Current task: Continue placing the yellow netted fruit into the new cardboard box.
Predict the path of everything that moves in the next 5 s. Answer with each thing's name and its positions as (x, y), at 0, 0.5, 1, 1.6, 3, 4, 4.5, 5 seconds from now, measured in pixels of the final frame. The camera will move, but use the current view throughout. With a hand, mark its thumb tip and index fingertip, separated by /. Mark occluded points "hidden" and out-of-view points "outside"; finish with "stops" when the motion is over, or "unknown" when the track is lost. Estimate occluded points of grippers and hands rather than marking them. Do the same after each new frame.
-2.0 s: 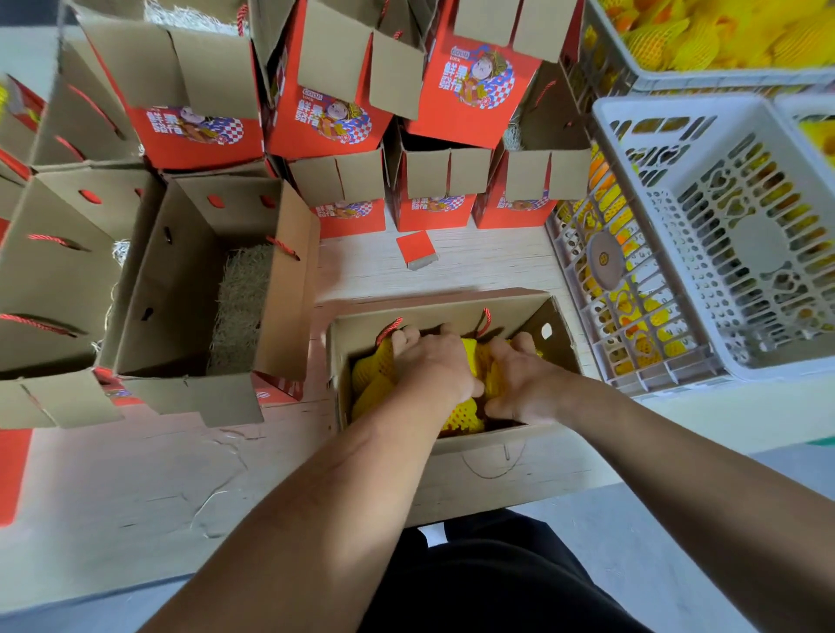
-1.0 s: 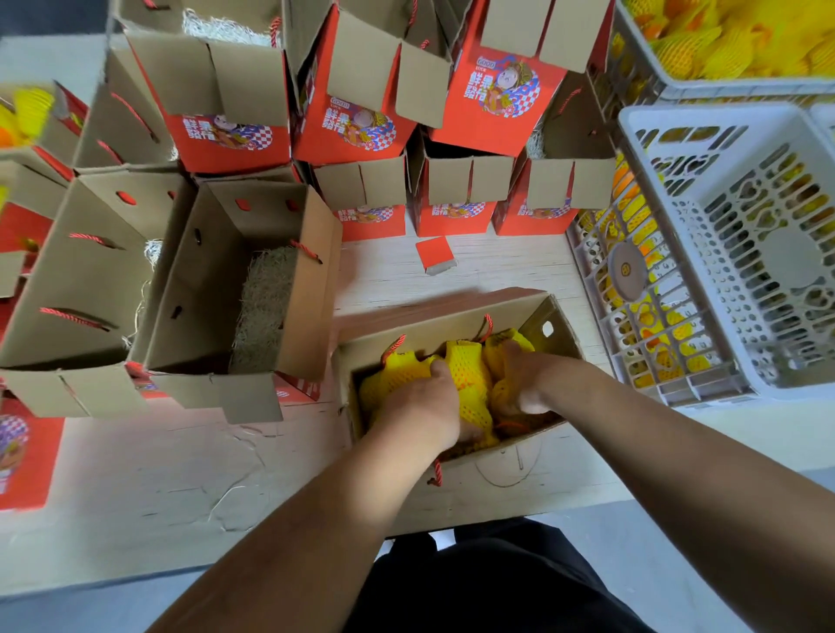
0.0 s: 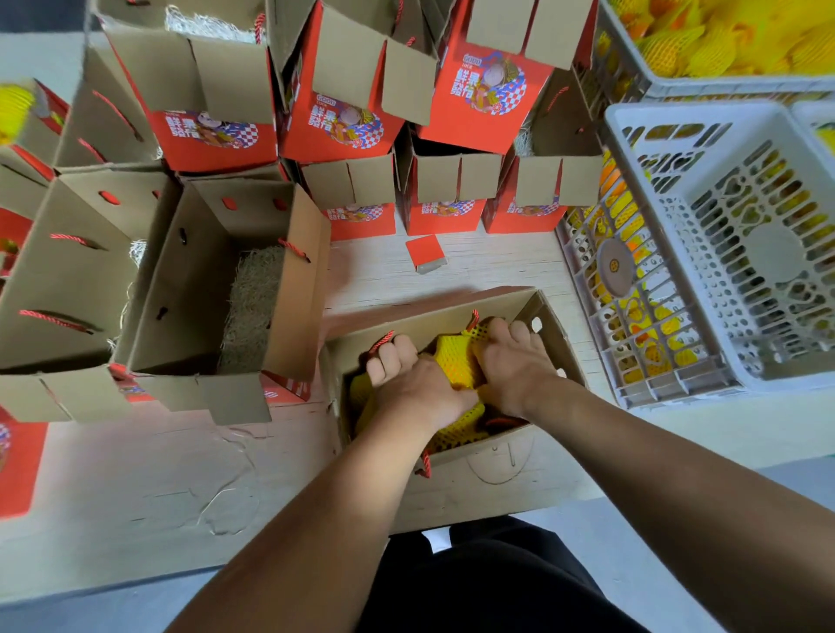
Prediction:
yellow netted fruit: hidden hidden hidden hidden (801, 159) (817, 151) outside (617, 331)
yellow netted fruit: hidden hidden hidden hidden hidden (643, 180) (702, 162) (647, 256)
left hand: (474, 392)/(428, 383) (463, 393)/(437, 397) (457, 415)/(439, 429) (722, 264)/(727, 263) (716, 231)/(704, 166) (730, 222)/(702, 183) (746, 208)/(717, 161) (557, 367)/(524, 303)
right hand: (477, 386)/(483, 361) (467, 372)/(466, 334) (461, 400)/(459, 406) (727, 265)/(711, 253) (714, 184)/(674, 215) (630, 205)/(630, 199) (691, 195)/(692, 160) (608, 289)/(626, 226)

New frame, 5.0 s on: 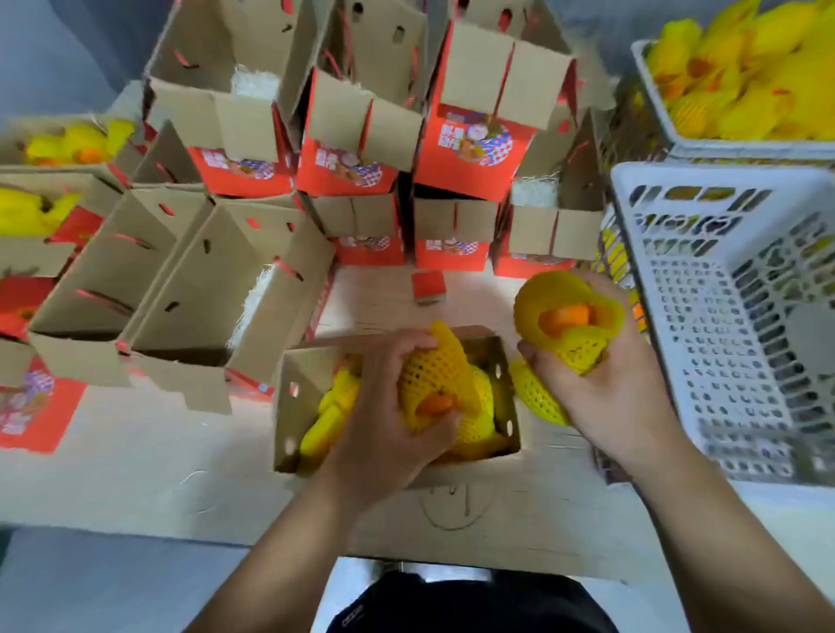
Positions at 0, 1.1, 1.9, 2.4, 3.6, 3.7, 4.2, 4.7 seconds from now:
yellow netted fruit: (436, 378) (256, 404) stops
yellow netted fruit: (565, 316) (365, 390) (352, 377) (380, 384) (354, 412) stops
yellow netted fruit: (548, 385) (386, 495) (368, 467) (406, 448) (429, 384) (420, 399) (434, 400) (434, 400)
left hand: (460, 412)/(435, 343) (353, 418)/(372, 380) (332, 403)/(330, 384) (350, 421)/(367, 382) (333, 428)/(329, 382) (304, 434)/(289, 373) (293, 423)/(283, 359) (273, 431)/(288, 401)
right hand: (529, 343)/(560, 283) (348, 429)/(369, 402) (375, 397)/(358, 405) (353, 405)/(394, 397) (396, 403)/(448, 355) (399, 416)/(454, 377) (490, 403)/(516, 372) (495, 393)/(496, 413)

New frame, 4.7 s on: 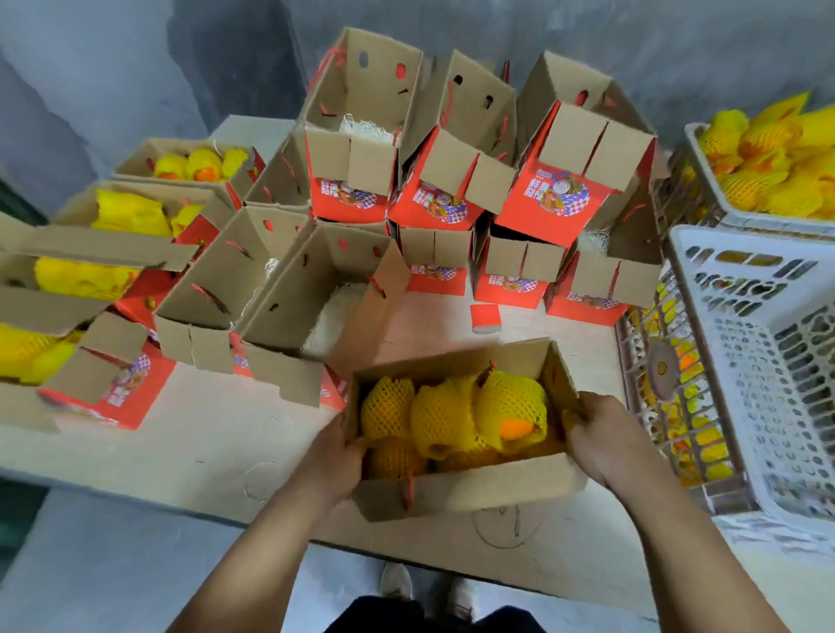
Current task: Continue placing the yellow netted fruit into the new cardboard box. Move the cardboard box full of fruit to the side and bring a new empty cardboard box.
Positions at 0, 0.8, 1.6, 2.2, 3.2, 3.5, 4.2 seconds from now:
cardboard fruit box: (463, 428) (124, 313) (102, 189) (162, 210) stops
cardboard fruit box: (577, 150) (577, 150) (577, 150) (577, 150) (577, 150) (589, 159) (648, 246)
left hand: (369, 421)/(379, 398) outside outside outside (467, 119)/(487, 98) (481, 134)/(492, 117) (558, 106)/(558, 134)
right hand: (569, 411)/(572, 428) (157, 303)/(177, 311) (95, 167)/(100, 175) (24, 148)/(76, 134) (500, 121)/(547, 60) (533, 136)/(545, 150) (803, 274)/(793, 285)

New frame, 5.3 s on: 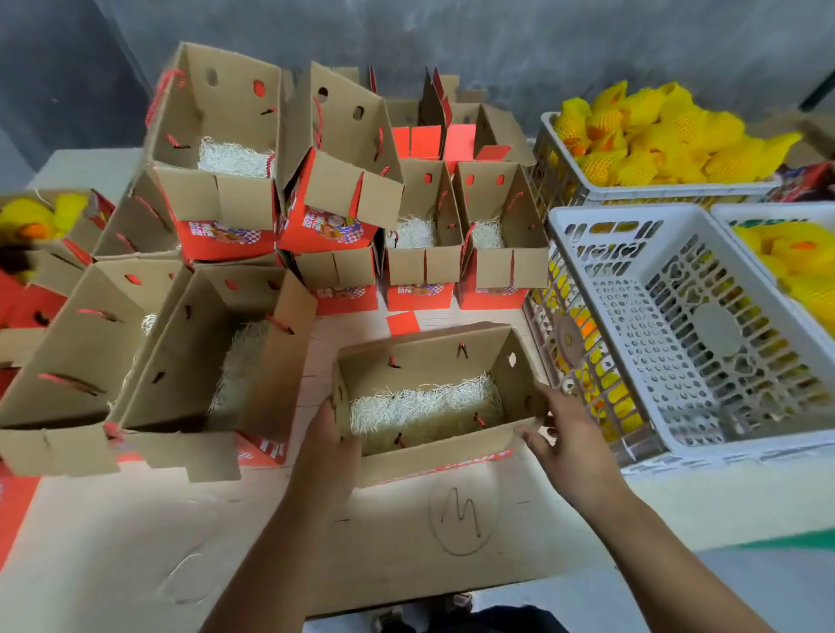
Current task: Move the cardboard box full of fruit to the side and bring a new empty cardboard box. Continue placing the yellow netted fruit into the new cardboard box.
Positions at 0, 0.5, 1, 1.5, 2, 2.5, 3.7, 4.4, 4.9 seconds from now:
yellow netted fruit: hidden hidden (615, 303) (612, 315) (673, 308) (666, 306) (385, 382) (388, 393) (390, 399)
yellow netted fruit: hidden hidden (618, 389) (618, 389) (618, 389) (600, 395) (433, 396) (435, 407) (437, 409)
left hand: (351, 430)/(348, 391) (435, 400)/(425, 367) (628, 329)/(625, 333) (624, 326)/(614, 327) (672, 331)/(634, 301) (670, 327)/(629, 295) (392, 357)/(369, 360) (405, 425)/(384, 392) (393, 429)/(390, 443)
right hand: (525, 427)/(529, 386) (572, 420)/(560, 399) (616, 344)/(610, 320) (593, 338)/(597, 309) (649, 304)/(623, 314) (600, 415)/(590, 359) (421, 377)/(421, 383) (438, 418)/(452, 393) (447, 399)/(444, 396)

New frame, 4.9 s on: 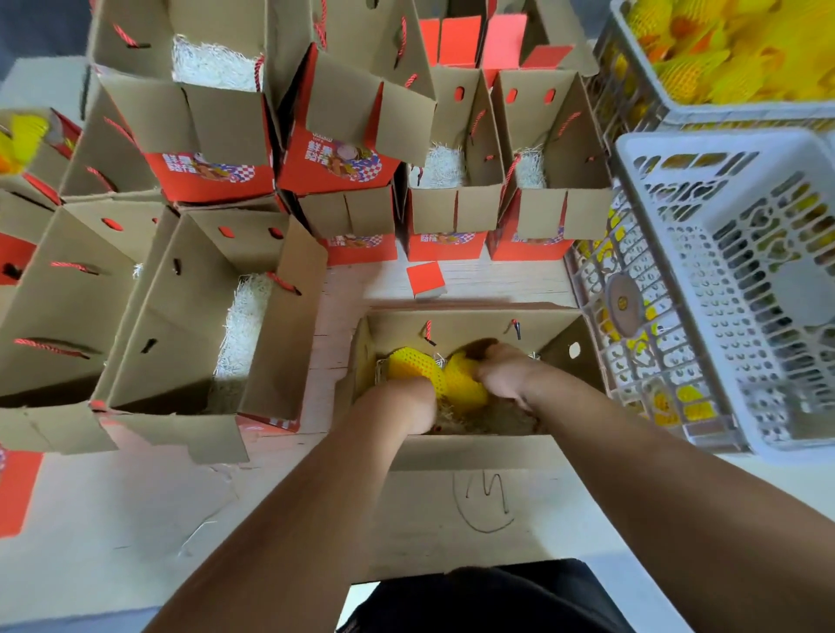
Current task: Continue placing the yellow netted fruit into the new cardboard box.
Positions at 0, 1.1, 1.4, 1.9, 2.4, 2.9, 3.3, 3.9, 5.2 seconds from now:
yellow netted fruit: hidden hidden (722, 291) (708, 285) (687, 248) (432, 325) (431, 391) hidden (398, 416)
yellow netted fruit: (701, 413) (701, 413) (701, 413) (680, 431) (783, 259) (508, 323) (501, 370) (506, 364) (506, 364)
left hand: (417, 405)/(413, 418) (682, 285)/(671, 273) (761, 305)/(698, 260) (732, 309)/(695, 258) (735, 272)/(684, 215) (437, 304)/(428, 294) (439, 408)/(436, 379) (423, 413)/(419, 406) (613, 305)/(636, 286)
right hand: (477, 370)/(472, 364) (624, 307)/(619, 297) (746, 266)/(684, 263) (671, 440)/(629, 406) (812, 219)/(732, 269) (512, 342)/(504, 319) (502, 382)/(528, 357) (434, 385)/(412, 382) (636, 291)/(619, 270)

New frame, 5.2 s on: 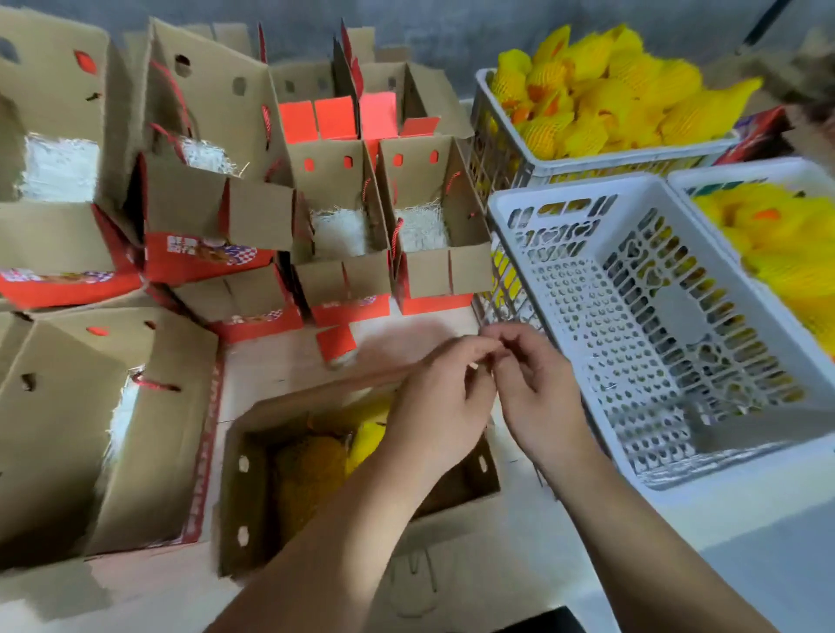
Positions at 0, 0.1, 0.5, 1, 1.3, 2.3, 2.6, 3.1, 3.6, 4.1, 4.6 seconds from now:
yellow netted fruit: hidden hidden (522, 259) (529, 277) (593, 256) (374, 489) (376, 491) (378, 486) (381, 480) (381, 480) hidden
left hand: (482, 371)/(502, 349) (534, 325)/(551, 307) (566, 289)/(571, 281) (560, 287)/(560, 284) (586, 276)/(561, 247) (335, 494)/(336, 511) (351, 508)/(341, 523) (346, 492)/(357, 477) (336, 468)/(350, 453) (562, 429)/(578, 407) (806, 324)/(812, 306)
right hand: (502, 354)/(484, 335) (573, 325)/(555, 301) (533, 276)/(529, 282) (519, 297)/(526, 274) (585, 268)/(576, 267) (358, 500)/(372, 469) (355, 482)/(382, 453) (370, 480)/(374, 462) (405, 447)/(396, 437) (664, 412)/(670, 384) outside

